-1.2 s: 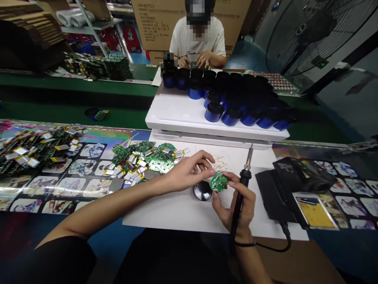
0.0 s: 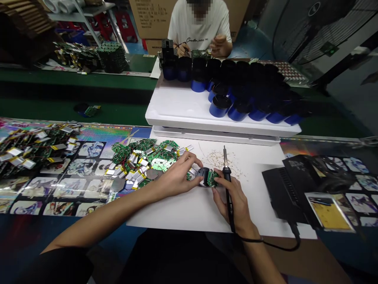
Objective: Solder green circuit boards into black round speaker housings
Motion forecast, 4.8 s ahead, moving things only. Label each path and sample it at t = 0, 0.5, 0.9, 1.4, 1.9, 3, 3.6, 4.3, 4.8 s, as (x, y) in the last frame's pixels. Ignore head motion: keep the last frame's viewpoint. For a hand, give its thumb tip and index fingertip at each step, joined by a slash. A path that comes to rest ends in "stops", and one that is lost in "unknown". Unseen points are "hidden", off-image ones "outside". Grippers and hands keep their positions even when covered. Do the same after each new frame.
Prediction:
black soldering iron: (228, 185) (223, 186) (226, 187) (225, 179) (224, 180) (262, 196) (252, 198) (251, 200) (256, 200)
left hand: (202, 179)/(202, 168) (204, 175)/(203, 176) (206, 177)/(204, 179) (206, 181)/(206, 182) (206, 182)/(205, 180) (201, 180)/(201, 184) stops
right hand: (215, 189)/(214, 178) (212, 189)/(207, 181) (211, 191)/(210, 181) (209, 181)/(213, 175) (209, 182)/(210, 175) (250, 189)/(250, 183) (237, 192)/(236, 190) (237, 194)/(235, 192) (247, 195)/(245, 191)

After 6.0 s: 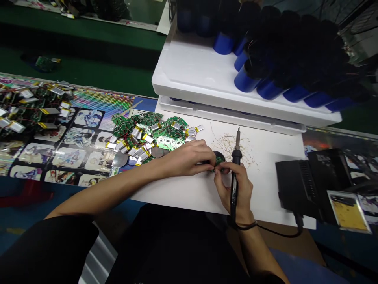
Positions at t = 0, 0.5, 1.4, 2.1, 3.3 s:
black soldering iron: (235, 172) (244, 174) hidden (269, 219) (284, 192)
right hand: (217, 170)/(220, 164) (222, 175)/(229, 166) unknown

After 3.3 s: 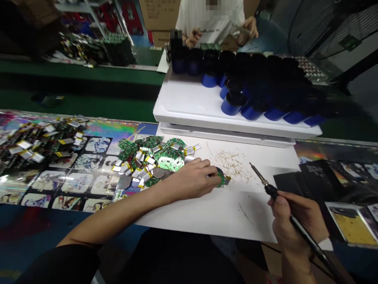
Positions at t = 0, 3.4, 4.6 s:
black soldering iron: (283, 207) hidden (254, 187)
round green circuit board: (221, 178) hidden (112, 101)
round black and blue speaker housing: (217, 174) hidden (115, 104)
round black and blue speaker housing: hidden (185, 104) (219, 188)
left hand: (216, 182)/(214, 182) (188, 110)/(184, 86) (211, 196)/(227, 182)

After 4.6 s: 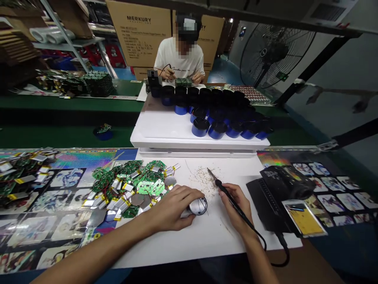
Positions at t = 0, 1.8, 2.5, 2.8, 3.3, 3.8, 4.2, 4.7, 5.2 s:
black soldering iron: (230, 198) (236, 201) (222, 201) (244, 204) (242, 203) (227, 201) (211, 204) (217, 197) (214, 197)
round black and blue speaker housing: (198, 206) (197, 206) (197, 206) (196, 205) (191, 196) (193, 194) (192, 192) stops
round green circuit board: hidden (142, 162) (200, 188) (222, 189) (220, 191) (207, 194) (194, 199) (193, 198) (191, 197)
left hand: (193, 215)/(204, 198) (147, 164)/(147, 156) (202, 189)/(196, 179) (201, 227)/(204, 188) (192, 208)/(200, 183) (196, 193)/(197, 192) (195, 191)/(194, 191) (195, 195)/(195, 195) (194, 192)/(194, 193)
right hand: (221, 191)/(222, 185) (225, 199)/(233, 194) (197, 202)/(207, 191) (217, 201)/(232, 192) (216, 204)/(229, 195) (207, 204)/(212, 193) (198, 206)/(195, 199) (200, 199)/(202, 192) (198, 197)/(201, 191)

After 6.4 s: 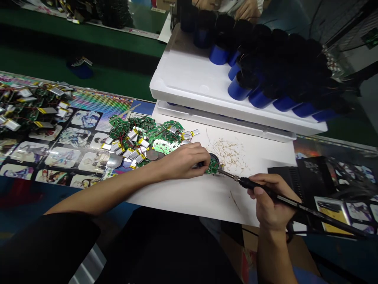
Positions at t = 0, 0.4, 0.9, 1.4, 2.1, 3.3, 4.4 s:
black soldering iron: (272, 194) (264, 191) (262, 192) (263, 192) (236, 179) (267, 209) (255, 216)
right hand: (253, 183)/(251, 179) (244, 182)/(242, 177) (242, 183)/(241, 179) (245, 182)/(243, 179) (216, 179)/(222, 169) (260, 198)/(260, 194) (242, 198)/(239, 197)

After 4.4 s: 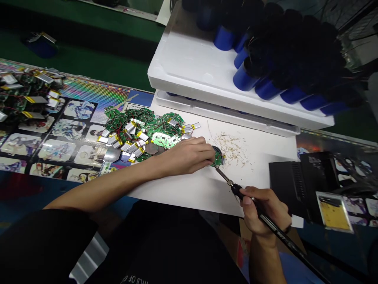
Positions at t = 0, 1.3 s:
black soldering iron: (257, 211) (279, 197)
right hand: (244, 193)/(240, 192) (272, 183)/(273, 182)

